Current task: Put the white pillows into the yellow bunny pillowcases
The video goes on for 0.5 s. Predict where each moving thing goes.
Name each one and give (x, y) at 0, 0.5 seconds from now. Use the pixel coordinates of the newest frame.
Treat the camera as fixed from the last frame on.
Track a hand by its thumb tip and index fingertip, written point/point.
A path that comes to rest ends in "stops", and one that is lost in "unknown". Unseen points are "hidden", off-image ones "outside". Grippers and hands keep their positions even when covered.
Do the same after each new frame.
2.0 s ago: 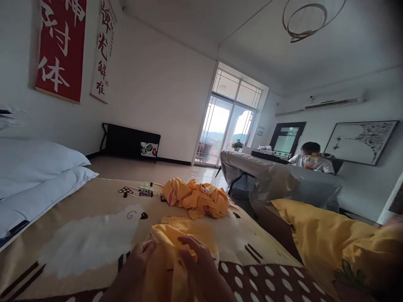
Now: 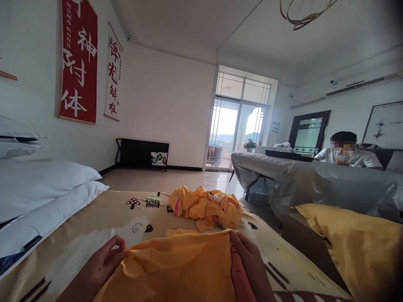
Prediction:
yellow bunny pillowcase: (176, 267) (155, 288)
right hand: (228, 231)/(223, 240) (209, 268)/(212, 274)

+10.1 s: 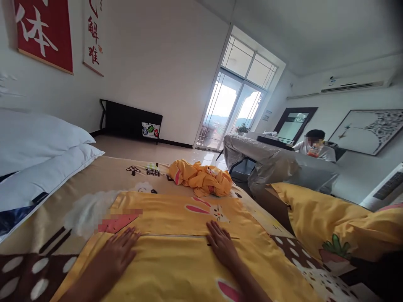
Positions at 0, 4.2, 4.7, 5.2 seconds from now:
yellow bunny pillowcase: (173, 247) (187, 240) stops
left hand: (134, 251)/(139, 235) (166, 209)/(170, 201) (136, 208)/(137, 201) (155, 210)/(155, 202)
right hand: (209, 235)/(207, 224) (203, 212)/(199, 204) (219, 208)/(221, 201) (220, 214)/(218, 206)

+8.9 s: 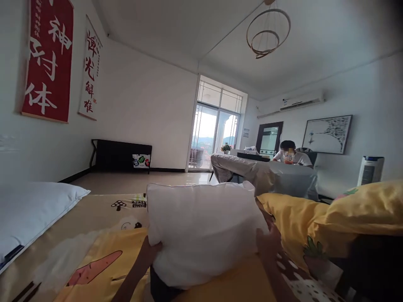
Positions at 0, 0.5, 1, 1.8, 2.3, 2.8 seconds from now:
white pillow: (203, 231) (199, 236) (214, 229) (212, 225) (211, 223) (206, 220)
left hand: (162, 246)/(163, 236) (169, 255)/(168, 243) (152, 244)/(150, 246) (163, 269)/(177, 264) (156, 262)/(170, 249) (159, 249)/(166, 240)
right hand: (252, 218)/(257, 208) (169, 193)/(169, 197) (186, 283)/(179, 243) (185, 268)/(176, 243) (175, 245)/(171, 232) (178, 260)/(171, 230)

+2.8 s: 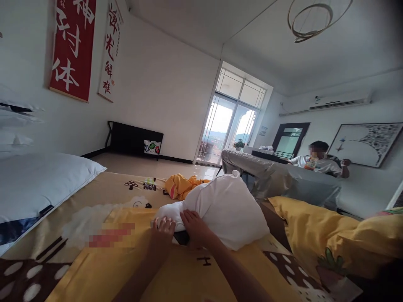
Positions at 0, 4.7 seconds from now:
white pillow: (217, 211) (236, 250)
left hand: (169, 229)/(175, 222) (154, 264)/(147, 275)
right hand: (186, 243)/(180, 214) (177, 235)/(172, 223)

